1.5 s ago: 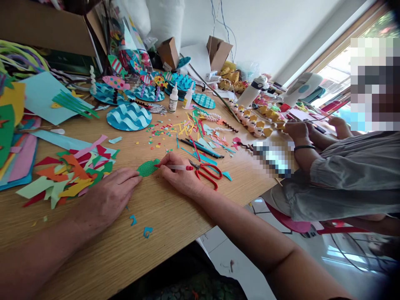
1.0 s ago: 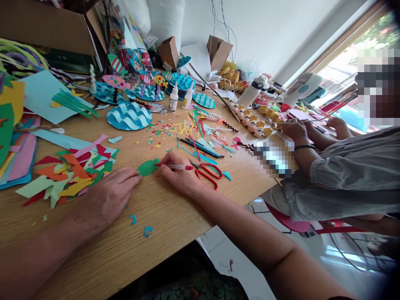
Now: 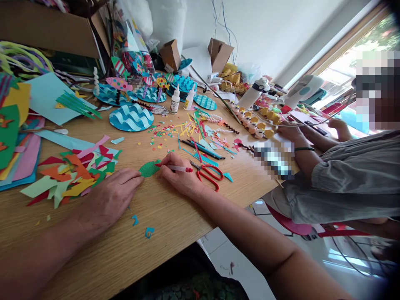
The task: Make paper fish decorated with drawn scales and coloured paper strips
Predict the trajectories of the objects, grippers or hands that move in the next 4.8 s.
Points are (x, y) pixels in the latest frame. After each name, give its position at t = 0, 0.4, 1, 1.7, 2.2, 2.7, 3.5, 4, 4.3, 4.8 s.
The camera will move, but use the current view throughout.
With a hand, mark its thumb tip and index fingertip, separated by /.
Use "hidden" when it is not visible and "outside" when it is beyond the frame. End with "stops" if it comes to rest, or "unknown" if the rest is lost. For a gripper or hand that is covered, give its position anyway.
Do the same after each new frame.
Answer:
red marker pen: (176, 168) (177, 167) (174, 167) (176, 168) (181, 165) (175, 163) (165, 151) (156, 149) (156, 149) (152, 145)
left hand: (134, 187)/(143, 180) (135, 187)/(143, 181) (135, 187)/(144, 180) (134, 187)/(144, 181) (134, 186)/(143, 180) (133, 183)/(143, 177) (124, 174)/(133, 171) (123, 175)/(133, 175) (124, 175)/(133, 175) (125, 169)/(130, 162)
right hand: (163, 167)/(162, 167) (164, 167)/(163, 167) (162, 167)/(160, 166) (164, 167)/(163, 167) (166, 158)/(162, 158) (171, 158)/(161, 152) (165, 160)/(162, 158) (160, 162)/(157, 161) (160, 161)/(158, 161) (159, 158)/(156, 158)

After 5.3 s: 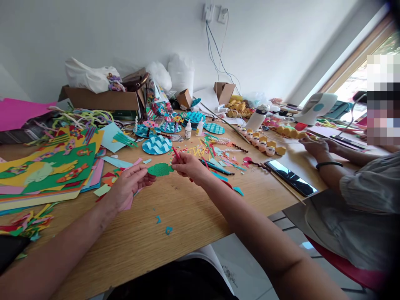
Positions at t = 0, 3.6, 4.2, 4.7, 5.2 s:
red marker pen: (179, 158) (175, 167) (175, 167) (174, 169) (173, 170)
right hand: (172, 168)/(173, 163) (172, 175)/(172, 177) stops

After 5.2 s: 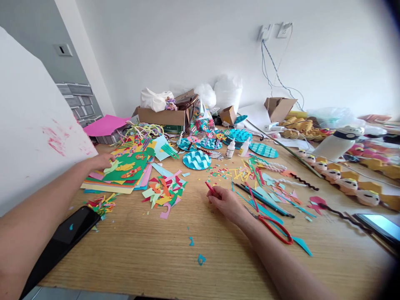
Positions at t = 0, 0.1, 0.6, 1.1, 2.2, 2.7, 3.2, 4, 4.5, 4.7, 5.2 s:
red marker pen: (212, 190) (212, 190) (215, 188) (220, 192) (218, 190) (219, 188) (225, 179) (233, 205) (226, 208) stops
pale green paper fish: (113, 165) (112, 164) (136, 148) (211, 197) (217, 205) (216, 205) (216, 202) (213, 201) (210, 202) stops
left hand: (120, 161)/(118, 158) (118, 161)/(116, 160) (138, 149)/(138, 150) (193, 192)/(194, 198) (200, 212)/(208, 214) (202, 213)/(207, 212) (200, 210)/(204, 209) stops
right hand: (210, 198)/(208, 199) (211, 198)/(208, 199) (208, 195)/(208, 197) (208, 191)/(207, 191) (220, 202)/(215, 200) (220, 200)/(215, 197) (223, 183)/(220, 186) (217, 198)/(216, 199) (213, 204)/(212, 204) stops

